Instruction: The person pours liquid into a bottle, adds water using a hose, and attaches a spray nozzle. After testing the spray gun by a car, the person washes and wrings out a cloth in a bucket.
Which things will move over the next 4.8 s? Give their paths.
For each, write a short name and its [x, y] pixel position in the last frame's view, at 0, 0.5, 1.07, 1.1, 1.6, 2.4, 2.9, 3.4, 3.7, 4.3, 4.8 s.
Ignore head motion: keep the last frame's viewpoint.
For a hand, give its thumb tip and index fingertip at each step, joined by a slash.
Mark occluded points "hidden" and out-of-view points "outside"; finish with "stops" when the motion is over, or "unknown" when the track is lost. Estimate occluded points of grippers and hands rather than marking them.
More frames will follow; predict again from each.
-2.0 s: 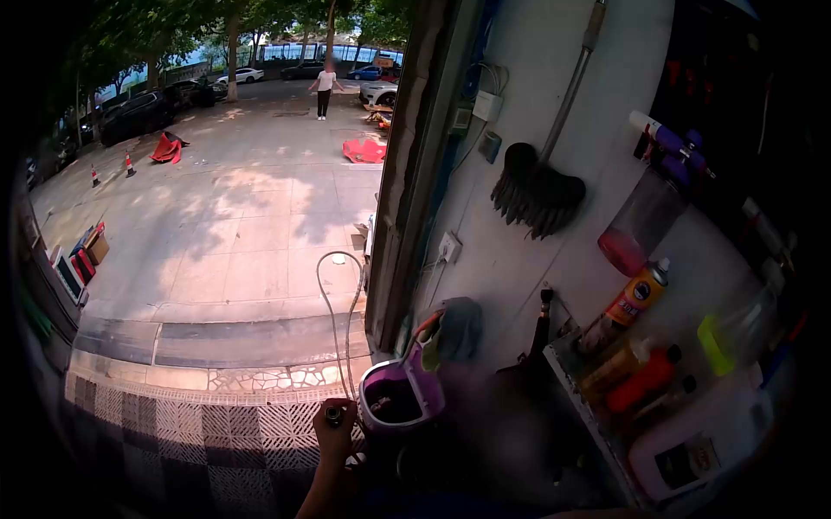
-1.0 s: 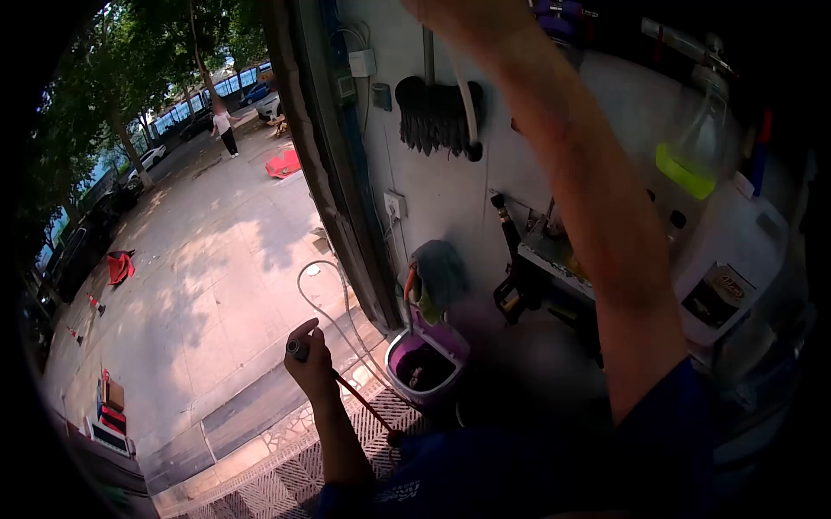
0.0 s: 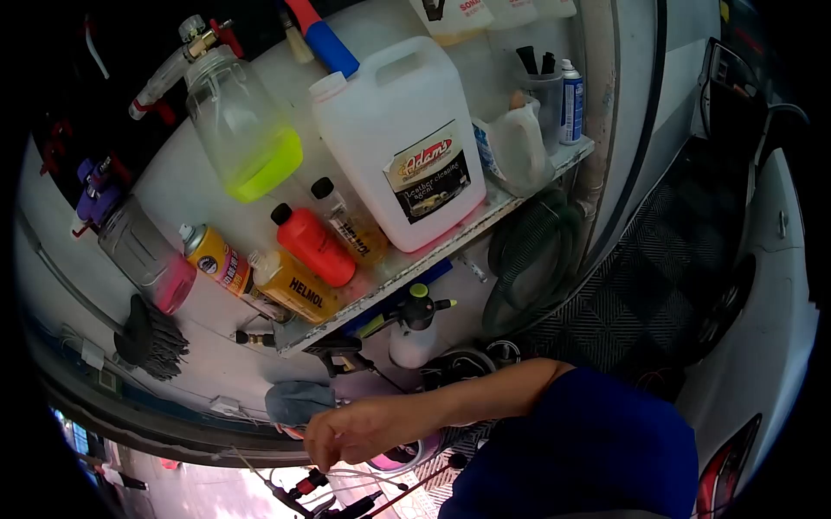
orange air hose with metal coupler: [413, 489] [381, 494] [391, 499] [394, 499] [409, 503] [613, 399] [604, 414] outside outside outside outside
black spray gun: [312, 503] [311, 492] [310, 510] [309, 510] [313, 505] hidden hidden outside outside outside outside
green brush nozzle: hidden hidden hidden hidden [567, 397] [567, 397] [569, 398] [525, 437] [476, 472] outside outside
left hand: [318, 506]/[310, 503] [316, 504]/[312, 502] [313, 518]/[314, 517] outside/[314, 517] [316, 511]/[317, 512] [389, 413]/[392, 415] [360, 462]/[360, 465] outside outside outside outside
right hand: [349, 471]/[332, 472] [555, 441]/[536, 461] [466, 427]/[427, 415] [467, 427]/[431, 415] [489, 451]/[471, 439] [579, 402]/[579, 404] [558, 403]/[560, 405] [512, 400]/[513, 404] [400, 481]/[400, 482] outside outside

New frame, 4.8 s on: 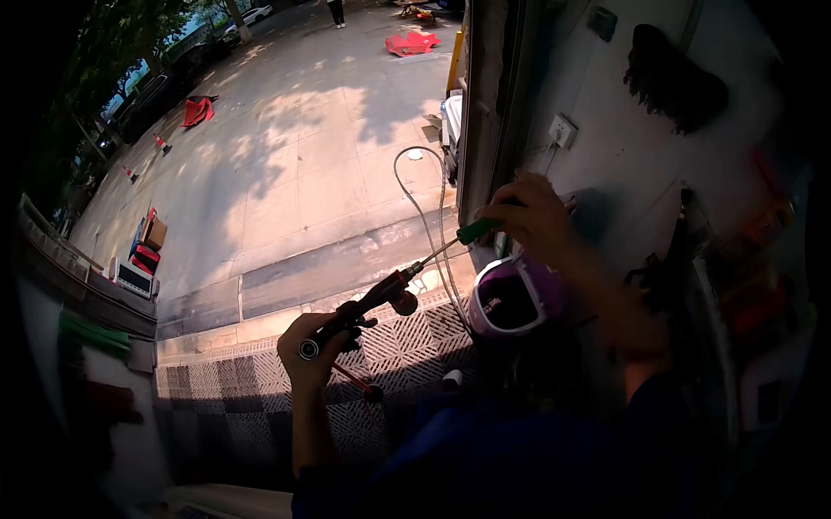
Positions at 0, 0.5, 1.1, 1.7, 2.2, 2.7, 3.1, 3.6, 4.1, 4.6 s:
orange air hose with metal coupler: [348, 375] [360, 371] [354, 379] [364, 384] [379, 376] [394, 346] [404, 338] [450, 342] [500, 326] [530, 334]
black spray gun: [370, 298] [395, 308] [414, 309] [424, 321] [435, 319] [444, 289] [453, 290] [493, 300] [539, 308] [567, 330]
green brush nozzle: [478, 230] [464, 277] [482, 290] [485, 303] [492, 307] [497, 282] [508, 288] [535, 310] [576, 331] [595, 354]
left hand: [345, 335]/[333, 315] [372, 333]/[364, 312] [391, 330]/[385, 310] [404, 338]/[401, 320] [414, 333]/[410, 318] [414, 307]/[413, 289] [425, 305]/[425, 286] [465, 298]/[463, 287] [517, 299]/[522, 284] [545, 314]/[556, 301]
right hand: [493, 229]/[484, 213] [492, 268]/[468, 263] [479, 301]/[487, 288] [478, 320]/[481, 297] [494, 326]/[491, 304] [496, 296]/[504, 271] [504, 300]/[511, 285] [525, 324]/[542, 300] [572, 342]/[573, 334] [586, 365]/[589, 354]

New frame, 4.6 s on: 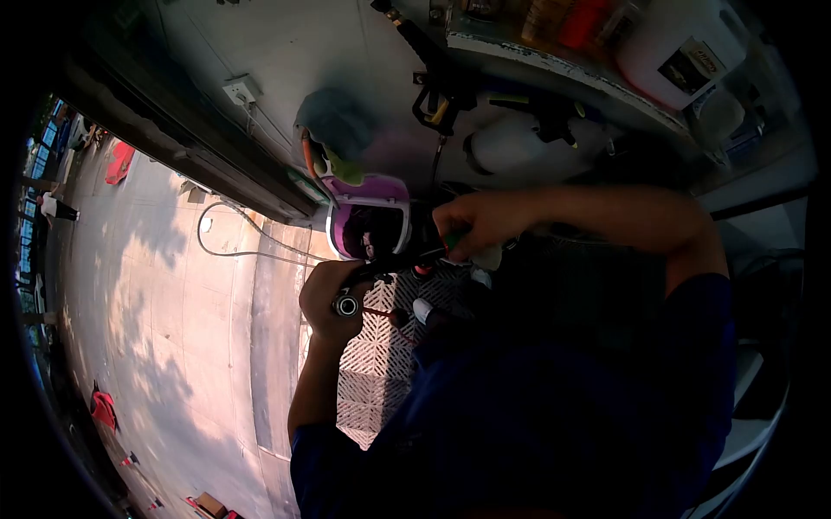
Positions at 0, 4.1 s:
orange air hose with metal coupler: [375, 311] [499, 260]
yellow HELMOL bottle: [545, 18] [499, 62]
left hand: [366, 278]/[358, 261] [546, 99]/[485, 41]

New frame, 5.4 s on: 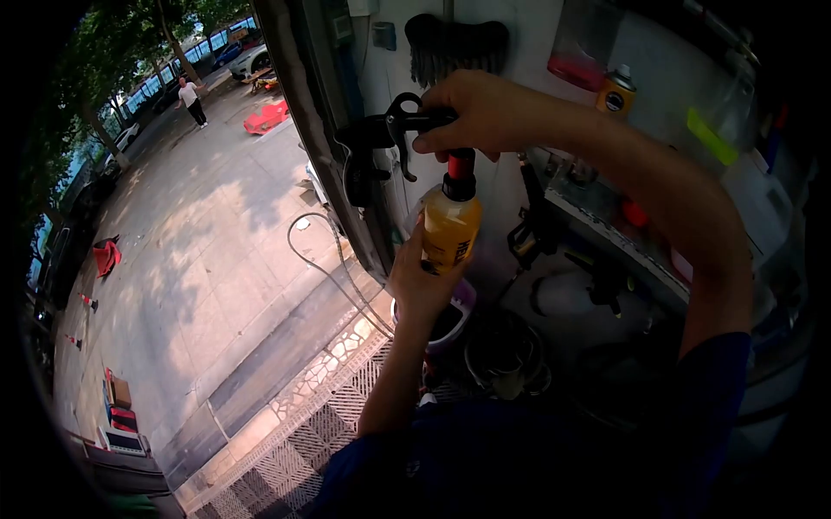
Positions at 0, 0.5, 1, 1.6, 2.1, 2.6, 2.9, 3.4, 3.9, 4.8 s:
black spray gun: [400, 130] [420, 136] [436, 140] [461, 186] [457, 205] [445, 182] [528, 214] [510, 256] [481, 228] [575, 239]
green brush nozzle: hidden hidden [510, 219] [374, 122] [393, 132] [372, 251] [397, 157] [500, 145] hidden hidden
yellow HELMOL bottle: [449, 230] [450, 242] [447, 254] [432, 264] [429, 270] [439, 271] [452, 270] [469, 305] [505, 311] [526, 329]
left hand: [466, 259]/[421, 219] [463, 269]/[422, 229] [460, 287]/[416, 240] [446, 291]/[404, 255] [450, 298]/[409, 262] [460, 302]/[422, 270] [464, 300]/[434, 272] [479, 341]/[474, 299] [515, 343]/[500, 306] [483, 330]/[507, 321]
right hand: [420, 145]/[436, 143] [448, 161]/[438, 118] [467, 165]/[439, 157] [453, 209]/[421, 144] [466, 201]/[428, 175] [450, 203]/[442, 173] [454, 183]/[462, 142] [535, 238]/[507, 229] [501, 242]/[542, 231] [591, 271]/[603, 283]

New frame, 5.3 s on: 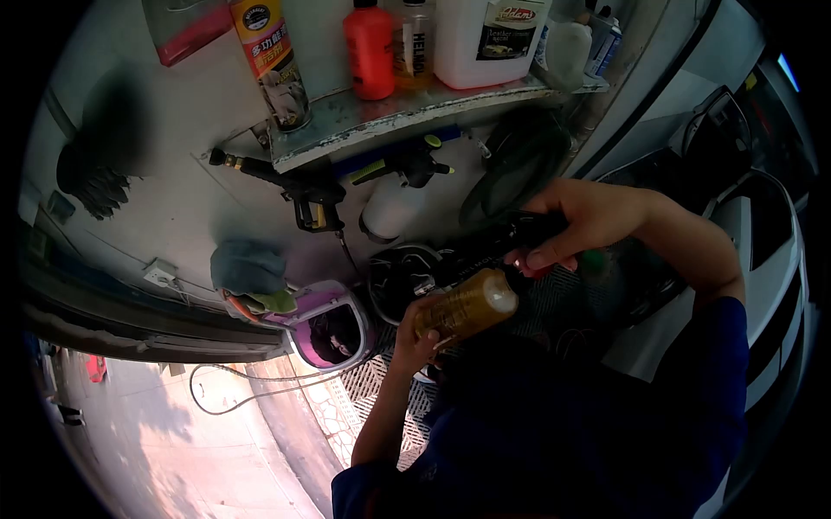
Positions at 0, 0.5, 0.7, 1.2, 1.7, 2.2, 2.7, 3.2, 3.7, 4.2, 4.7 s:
orange air hose with metal coupler: hidden [551, 319] [597, 295] [675, 216] [670, 179] [696, 173] [694, 141] hidden hidden hidden hidden
black spray gun: [500, 239] [616, 247] [661, 245] [698, 229] [699, 188] [717, 176] [719, 161] [704, 145] [715, 142] stops
green brush nozzle: [591, 262] hidden hidden hidden hidden [730, 185] [729, 171] [712, 148] [721, 148] [725, 155] [727, 152]
yellow HELMOL bottle: [467, 305] [614, 263] [657, 255] [690, 220] [689, 177] [711, 167] [712, 154] [700, 140] [714, 144] stops
left hand: [434, 333]/[429, 295] [488, 248]/[510, 268] [600, 262]/[596, 263] [692, 207]/[688, 208] [681, 171]/[680, 173] [705, 167]/[705, 168] [711, 153]/[711, 153] [703, 146]/[699, 144] [715, 144]/[713, 146] stops
right hand: [533, 265]/[514, 250] [622, 259]/[619, 262] [665, 254]/[663, 261] [703, 235]/[703, 238] [703, 192]/[704, 196] [721, 180]/[723, 182] [722, 165]/[724, 165] [742, 113]/[740, 112] [754, 128]/[753, 128] [756, 130]/[756, 128] [760, 123]/[758, 122]

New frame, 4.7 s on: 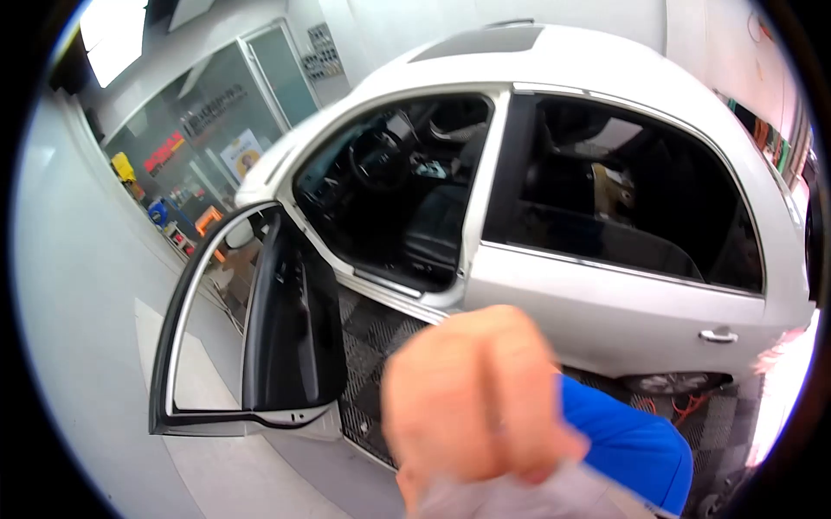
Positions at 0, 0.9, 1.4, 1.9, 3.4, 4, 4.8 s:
orange air hose with metal coupler: hidden [451, 484] [375, 386] [356, 416] [354, 392] [349, 401] [349, 411]
black spray gun: [405, 425] [382, 411] [338, 355] [291, 337] [280, 371] stops
green brush nozzle: [403, 383] [373, 373] [306, 359] [254, 364] [259, 413] [259, 421] [252, 411]
yellow HELMOL bottle: [428, 443] [418, 430] [351, 398] [310, 388] [314, 395] [319, 399] [306, 396]
left hand: [426, 463]/[423, 457] [387, 441]/[410, 432] [382, 391]/[353, 383] [226, 383]/[236, 361] [288, 413]/[293, 412] [287, 402]/[293, 397] [379, 456]/[385, 453]
right hand: [591, 445]/[543, 464] [397, 321]/[380, 320] [343, 367]/[345, 367] [296, 335]/[296, 346] [299, 372]/[291, 378] [301, 376]/[294, 389] [298, 375]/[287, 382]

